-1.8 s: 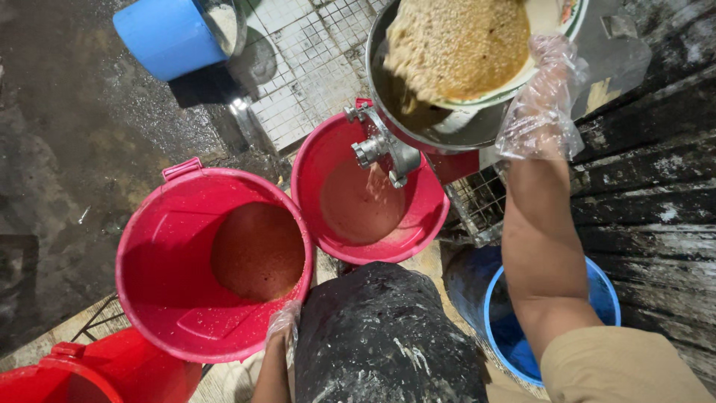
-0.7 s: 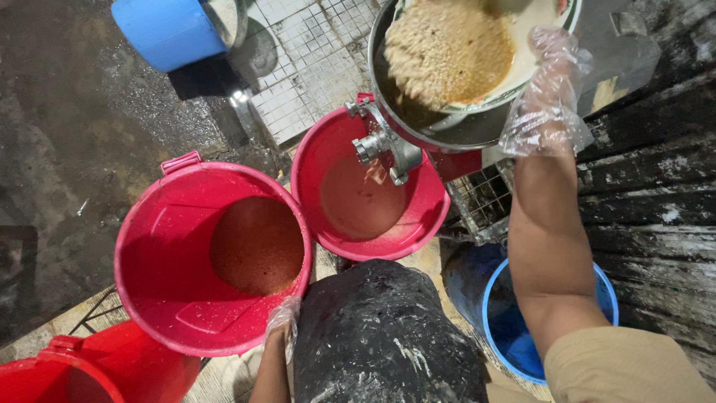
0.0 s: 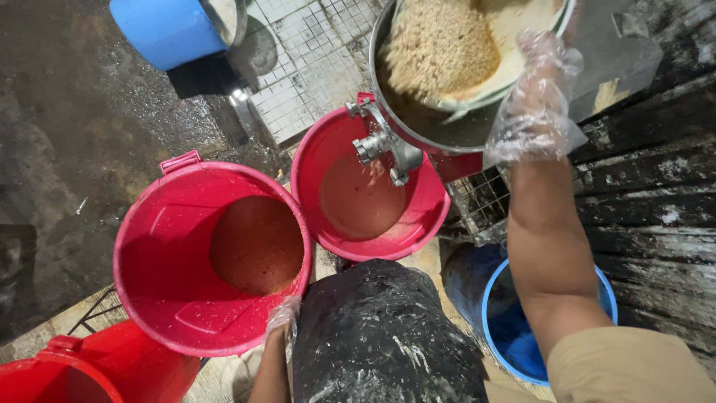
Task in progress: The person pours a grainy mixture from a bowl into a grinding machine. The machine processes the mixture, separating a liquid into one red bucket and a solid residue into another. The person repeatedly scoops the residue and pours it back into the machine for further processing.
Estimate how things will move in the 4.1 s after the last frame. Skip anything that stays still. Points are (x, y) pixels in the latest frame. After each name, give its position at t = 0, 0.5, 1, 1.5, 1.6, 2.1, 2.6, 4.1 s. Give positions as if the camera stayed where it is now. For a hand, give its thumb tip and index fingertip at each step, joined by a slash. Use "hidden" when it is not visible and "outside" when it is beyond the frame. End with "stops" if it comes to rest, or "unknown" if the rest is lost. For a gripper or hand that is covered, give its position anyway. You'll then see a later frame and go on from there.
white bowl with green rim and floral pattern: (483, 30) (493, 27) (511, 38) (499, 56) (385, 77) (289, 255) (269, 216) (245, 184)
left hand: (296, 296)/(292, 303) (297, 293)/(294, 297) (305, 297)/(304, 298) (287, 298)/(293, 302) (269, 301)/(273, 299) (246, 336)/(247, 330) (245, 339)/(244, 332) (129, 205)/(120, 175)
right hand: (523, 56)/(519, 55) (541, 38)/(543, 37) (597, 39)/(594, 22) (503, 83)/(533, 30) (428, 133)/(448, 83) (302, 257)/(283, 243) (281, 216)/(268, 204) (330, 148)/(312, 145)

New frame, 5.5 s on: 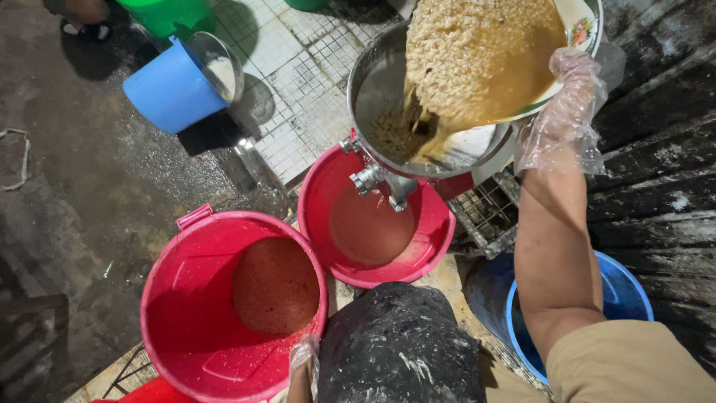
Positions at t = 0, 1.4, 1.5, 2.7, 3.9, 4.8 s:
white bowl with green rim and floral pattern: (506, 39) (466, 56) (466, 54) (463, 62) (459, 62) (458, 67)
right hand: (569, 59)/(563, 48) (522, 61)/(515, 55) (519, 62)/(514, 55) (518, 62)/(509, 55) (507, 63)/(506, 61) (503, 63)/(497, 59)

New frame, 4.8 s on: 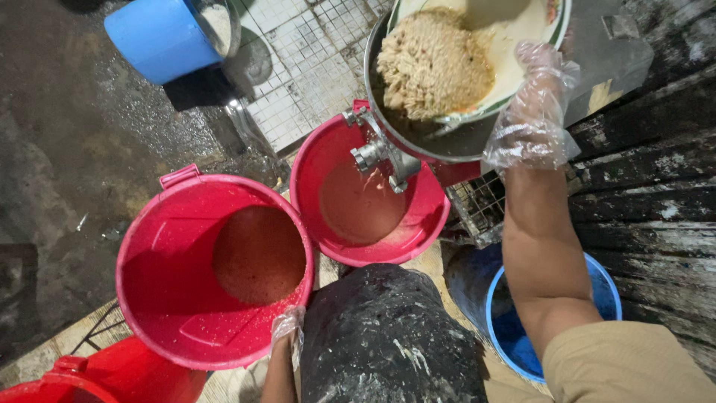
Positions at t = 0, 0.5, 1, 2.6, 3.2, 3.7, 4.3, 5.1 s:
white bowl with green rim and floral pattern: (478, 45) (472, 48) (466, 49) (283, 269) (257, 225) (299, 277) (252, 271) (422, 79)
left hand: (302, 303)/(299, 309) (303, 304)/(299, 311) (303, 303)/(298, 312) (263, 354)/(257, 341) (280, 375)/(272, 359) (263, 361)/(251, 348) (182, 351)/(170, 342) (237, 211)/(256, 193)
right hand: (527, 46)/(520, 42) (539, 44)/(531, 50) (536, 43)/(531, 40) (285, 266)/(273, 259) (271, 211)/(253, 214) (314, 251)/(307, 251) (277, 242)/(279, 238) (486, 83)/(461, 54)

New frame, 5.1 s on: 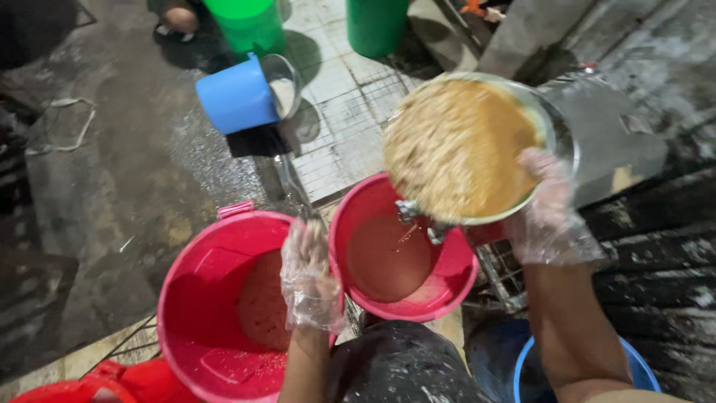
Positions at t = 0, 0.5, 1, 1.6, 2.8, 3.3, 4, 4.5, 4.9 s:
white bowl with green rim and floral pattern: (470, 149) (579, 115) (563, 114) (542, 115) (525, 119) (522, 119) (525, 137) (520, 133) (522, 131)
left hand: (291, 242)/(308, 230) (291, 325)/(297, 338) (314, 352)/(311, 361) (316, 353)/(314, 367) (317, 352)/(314, 355) (317, 351)/(312, 354) (316, 356)/(312, 361) stops
right hand: (527, 156)/(504, 132) (629, 138)/(620, 111) (617, 144)/(613, 131) (595, 137)/(588, 125) (570, 139)/(568, 131) (567, 136)/(564, 126) (583, 137)/(577, 135) (574, 131)/(569, 129) (582, 136)/(570, 130)

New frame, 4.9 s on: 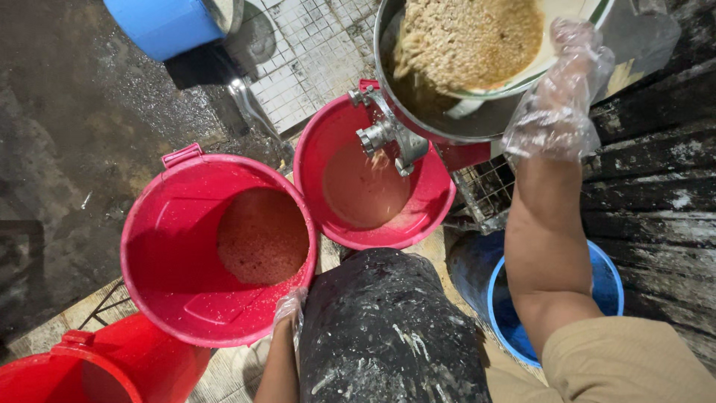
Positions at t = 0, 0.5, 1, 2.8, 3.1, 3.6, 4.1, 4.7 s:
white bowl with green rim and floral pattern: (506, 25) (503, 27) (499, 28) hidden (237, 212) (245, 215) (280, 214) (256, 271)
left hand: (303, 289)/(302, 296) (304, 289)/(302, 294) (305, 288)/(302, 292) (298, 295)/(299, 291) (248, 316)/(247, 313) (259, 337)/(259, 332) (261, 335)/(254, 333) (214, 325)/(204, 319)
right hand: (577, 24)/(564, 17) (567, 25)/(555, 29) (552, 33)/(566, 26) unknown

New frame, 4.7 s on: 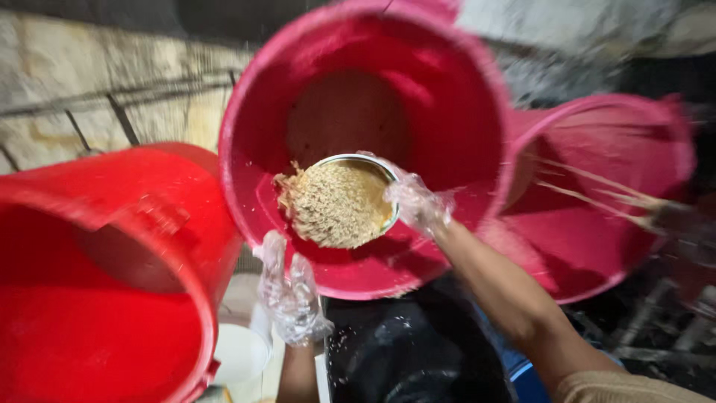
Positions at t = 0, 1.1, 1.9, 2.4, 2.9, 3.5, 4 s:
white bowl with green rim and floral pattern: (347, 199) outside outside outside outside outside outside
left hand: (298, 259)/(293, 247) (561, 215)/(593, 170) (365, 233)/(349, 233) (365, 240)/(350, 243) stops
right hand: (389, 193)/(375, 167) outside outside outside outside outside outside

